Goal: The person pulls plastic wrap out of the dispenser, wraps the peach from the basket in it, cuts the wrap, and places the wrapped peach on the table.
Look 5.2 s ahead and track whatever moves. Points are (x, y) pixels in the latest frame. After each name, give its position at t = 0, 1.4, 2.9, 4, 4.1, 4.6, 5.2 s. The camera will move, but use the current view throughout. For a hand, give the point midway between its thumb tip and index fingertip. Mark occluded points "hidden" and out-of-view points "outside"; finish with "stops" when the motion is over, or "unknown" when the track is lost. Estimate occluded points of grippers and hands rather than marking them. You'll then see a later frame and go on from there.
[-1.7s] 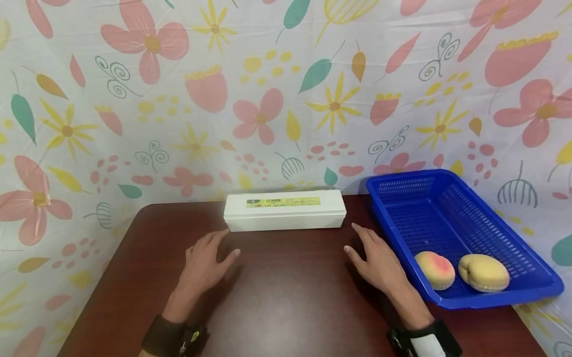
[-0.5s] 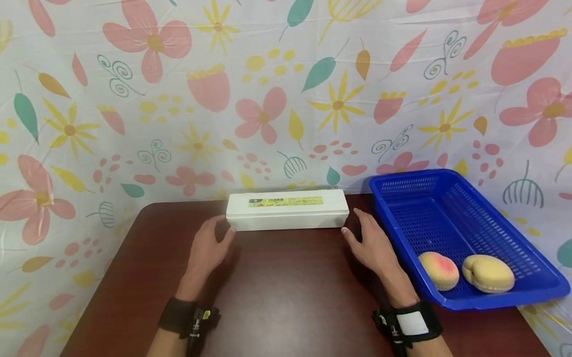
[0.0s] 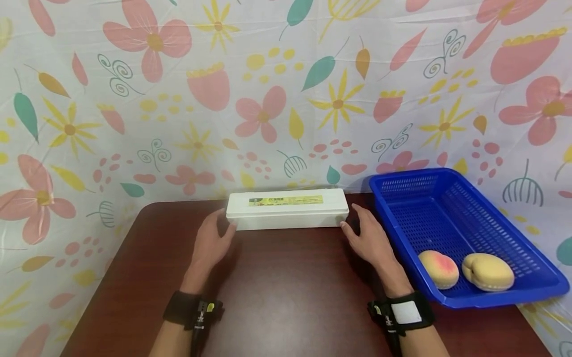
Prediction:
left hand: (237, 217) (242, 206) stops
right hand: (358, 214) (349, 203) (348, 203) (347, 201) (347, 200) stops

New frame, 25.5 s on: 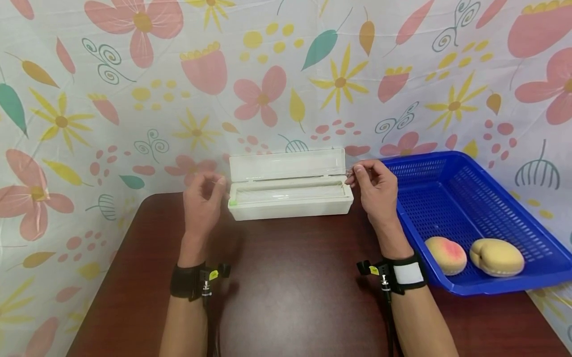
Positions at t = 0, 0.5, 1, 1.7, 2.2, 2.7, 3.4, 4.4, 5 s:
right hand: (364, 167) (365, 167) (367, 166) (368, 165) (370, 165) (372, 164) (374, 164) (377, 164) (379, 164)

